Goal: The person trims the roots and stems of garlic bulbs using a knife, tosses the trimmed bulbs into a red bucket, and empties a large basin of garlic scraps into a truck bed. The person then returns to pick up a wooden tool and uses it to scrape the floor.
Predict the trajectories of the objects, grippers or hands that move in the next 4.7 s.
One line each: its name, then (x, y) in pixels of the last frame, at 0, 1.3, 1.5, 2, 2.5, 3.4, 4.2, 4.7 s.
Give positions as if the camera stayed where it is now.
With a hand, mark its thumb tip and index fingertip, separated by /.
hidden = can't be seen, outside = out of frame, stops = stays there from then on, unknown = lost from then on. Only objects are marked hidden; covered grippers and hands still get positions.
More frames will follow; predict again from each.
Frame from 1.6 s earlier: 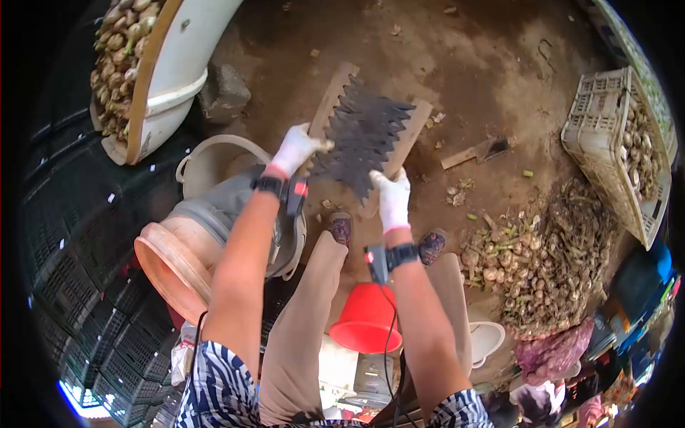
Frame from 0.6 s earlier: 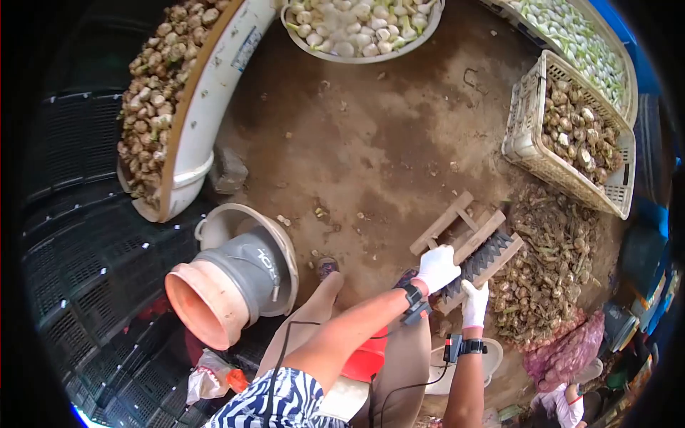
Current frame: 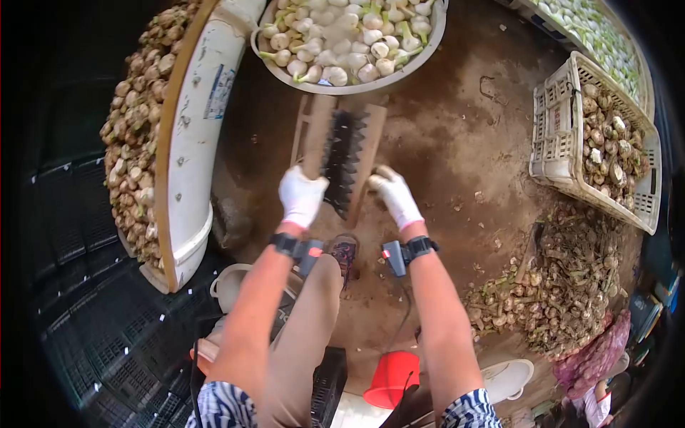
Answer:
wooden folding stool with black woven seat: (338, 158) (420, 253) (462, 279) (459, 290) (438, 249) (432, 267) (416, 282) (411, 293)
left hand: (320, 178)/(310, 174) (371, 248)/(363, 233) (426, 277)/(432, 259) (470, 278)/(480, 275) (431, 229)/(432, 222) (422, 247)/(420, 243) (399, 267)/(398, 262) (400, 292)/(404, 277)
right hand: (367, 183)/(371, 168) (490, 334)/(496, 326) (499, 364)/(502, 357) (493, 372)/(491, 368) (302, 255)/(298, 252) (429, 300)/(428, 296) (505, 319)/(499, 306) (515, 372)/(509, 367)

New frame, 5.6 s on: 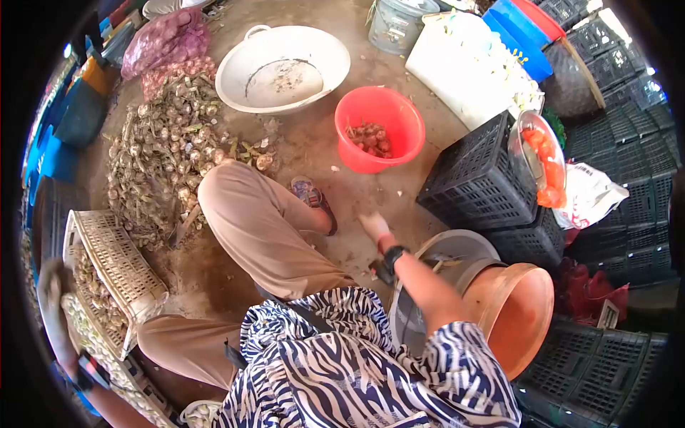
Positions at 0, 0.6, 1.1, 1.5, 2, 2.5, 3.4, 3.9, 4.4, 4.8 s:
cleaver knife with wooden handle: (186, 227) (186, 227) (186, 227) (186, 227) (186, 227) (186, 227) (205, 174) (231, 121) (236, 146) (199, 229)
garlic bulb with stem: hidden hidden hidden hidden hidden hidden hidden hidden (198, 179) (170, 210)
left hand: (55, 280)/(58, 264) (115, 284)/(114, 277) (218, 210)/(217, 204) (213, 197)/(215, 185) (192, 197)/(188, 189) (206, 189)/(203, 181) (157, 202)/(150, 193) (202, 203)/(195, 192) (204, 184)/(196, 177) (177, 215)/(170, 196)
right hand: (358, 216)/(363, 217) (327, 196)/(328, 197) (277, 133)/(284, 120) (253, 122)/(249, 107) (264, 112)/(263, 102) (198, 181)/(201, 176) (188, 146)/(194, 145) (225, 162)/(226, 152) (226, 164)/(225, 156) (195, 217)/(188, 211)

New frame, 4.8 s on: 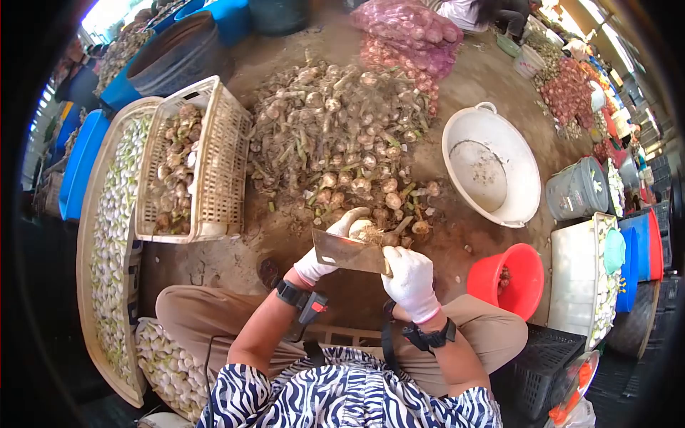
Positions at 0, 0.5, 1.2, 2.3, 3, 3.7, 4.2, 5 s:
cleaver knife with wooden handle: (355, 255) (341, 281) (362, 242) (416, 234) (354, 252) (351, 259) (370, 229) (402, 257)
garlic bulb with stem: (363, 231) (340, 263) (331, 269) hidden hidden hidden hidden hidden
garlic bulb with stem: hidden hidden hidden hidden (365, 227) (356, 249) (340, 242) hidden
left hand: (371, 247)/(371, 216) (350, 283)/(344, 252) (344, 293)/(332, 249) (320, 190)/(319, 198) (371, 238)/(367, 212) (369, 274)/(362, 248) (338, 239)/(338, 226) (342, 181)/(332, 177)
right hand: (386, 265)/(387, 259) (373, 288)/(373, 283) (389, 265)/(390, 266) (399, 257)/(400, 252) (388, 255)/(389, 250) (393, 267)/(394, 263) (387, 258)/(387, 254) (399, 241)/(400, 237)

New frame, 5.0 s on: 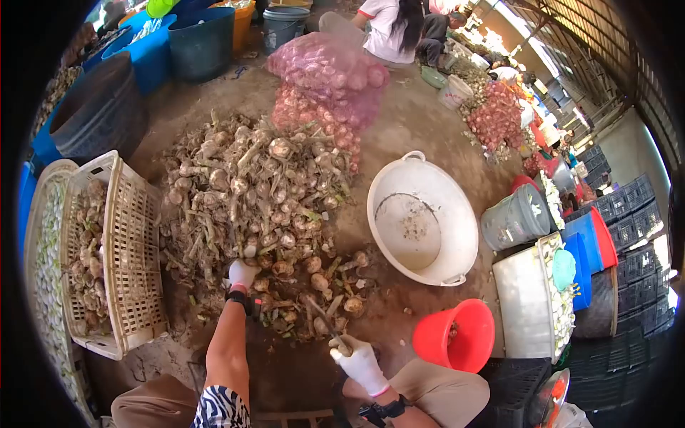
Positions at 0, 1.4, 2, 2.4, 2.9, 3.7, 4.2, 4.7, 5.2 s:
wooden folding stool with black woven seat: (300, 419) (300, 419) (300, 419) (300, 419) (300, 423) (328, 423) stops
cleaver knife with wooden handle: (339, 345) (346, 351) (310, 340) (310, 327) (364, 258) (319, 261) (296, 393) (313, 410) (328, 372)
garlic bulb with stem: hidden (273, 371) (119, 302) (81, 328) hidden hidden hidden hidden hidden
garlic bulb with stem: hidden hidden hidden hidden hidden (289, 323) (287, 382) (304, 412) (296, 399)
left hand: (261, 267)/(250, 262) (285, 389)/(277, 360) (103, 289)/(107, 273) (162, 308)/(159, 302) outside (300, 324)/(285, 307) (302, 397)/(289, 366) (320, 422)/(299, 402) (316, 413)/(290, 384)
right hand: (333, 348)/(333, 342) (345, 364)/(344, 359) (321, 368)/(319, 364) (311, 360)/(310, 353) (354, 281)/(356, 276) (311, 288)/(309, 283) (338, 391)/(328, 385) (345, 402)/(343, 401) (357, 375)/(353, 370)

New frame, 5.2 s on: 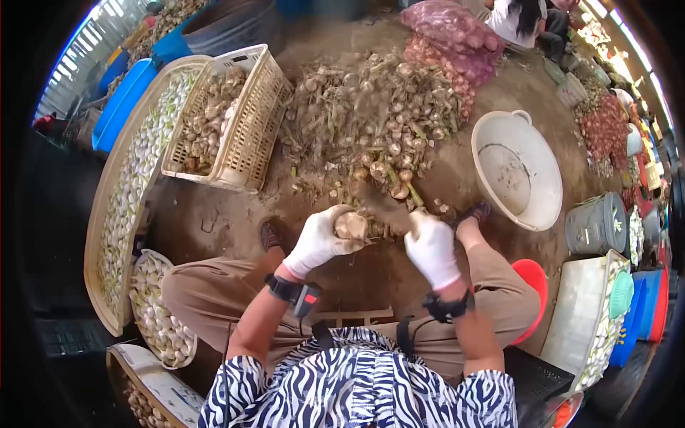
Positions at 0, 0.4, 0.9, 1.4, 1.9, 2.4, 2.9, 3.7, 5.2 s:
cleaver knife with wooden handle: (390, 214) (415, 218) (396, 212) (415, 165) (428, 169) (385, 232) (451, 197) (376, 234) (392, 211)
garlic bulb with stem: (351, 226) (343, 219) (270, 142) hidden hidden hidden hidden hidden hidden
garlic bulb with stem: hidden hidden hidden (368, 194) (359, 198) (219, 135) (284, 158) stops
garlic bulb with stem: hidden hidden hidden hidden hidden hidden (396, 174) (383, 215) (367, 217)
left hand: (361, 245)/(353, 212) (351, 223)/(352, 198) (254, 136)/(269, 123) (378, 196)/(375, 159) (372, 207)/(360, 161) (339, 155)/(337, 146) (399, 181)/(392, 170) (389, 233)/(384, 202) (381, 237)/(370, 198)
right hand: (412, 229)/(411, 222) (420, 222)/(419, 219) (402, 245)/(400, 245) (388, 182)/(389, 176) (410, 194)/(410, 189) (402, 246)/(405, 234) (435, 216)/(437, 217) (404, 249)/(410, 240) (408, 231)/(416, 223)

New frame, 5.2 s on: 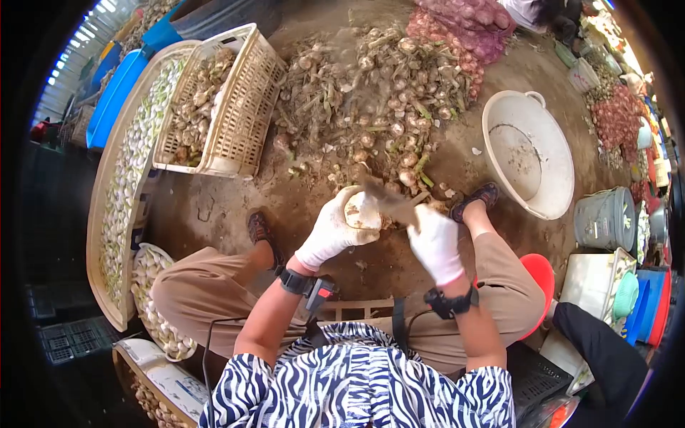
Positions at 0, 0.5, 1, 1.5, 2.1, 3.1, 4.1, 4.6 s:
cleaver knife with wooden handle: (392, 203) (406, 191) (375, 194) (389, 170) (445, 158) (446, 178) (365, 231) (413, 197)
garlic bulb with stem: (363, 212) (328, 179) (223, 107) hidden hidden hidden hidden hidden
garlic bulb with stem: hidden hidden hidden hidden hidden (408, 206) (375, 210) (358, 198)
left hand: (378, 235)/(366, 190) (321, 181)/(333, 165) (208, 114)/(234, 95) (290, 142)/(275, 140) (339, 156)/(342, 152) (412, 227)/(412, 196) (385, 227)/(377, 194) (367, 201)/(369, 183)
right hand: (409, 226)/(418, 217) (395, 223)/(398, 225) (371, 222)/(374, 220) (381, 192)/(382, 193) (420, 180)/(423, 178) (426, 197)/(426, 192) (394, 247)/(400, 235) (409, 224)/(411, 226)

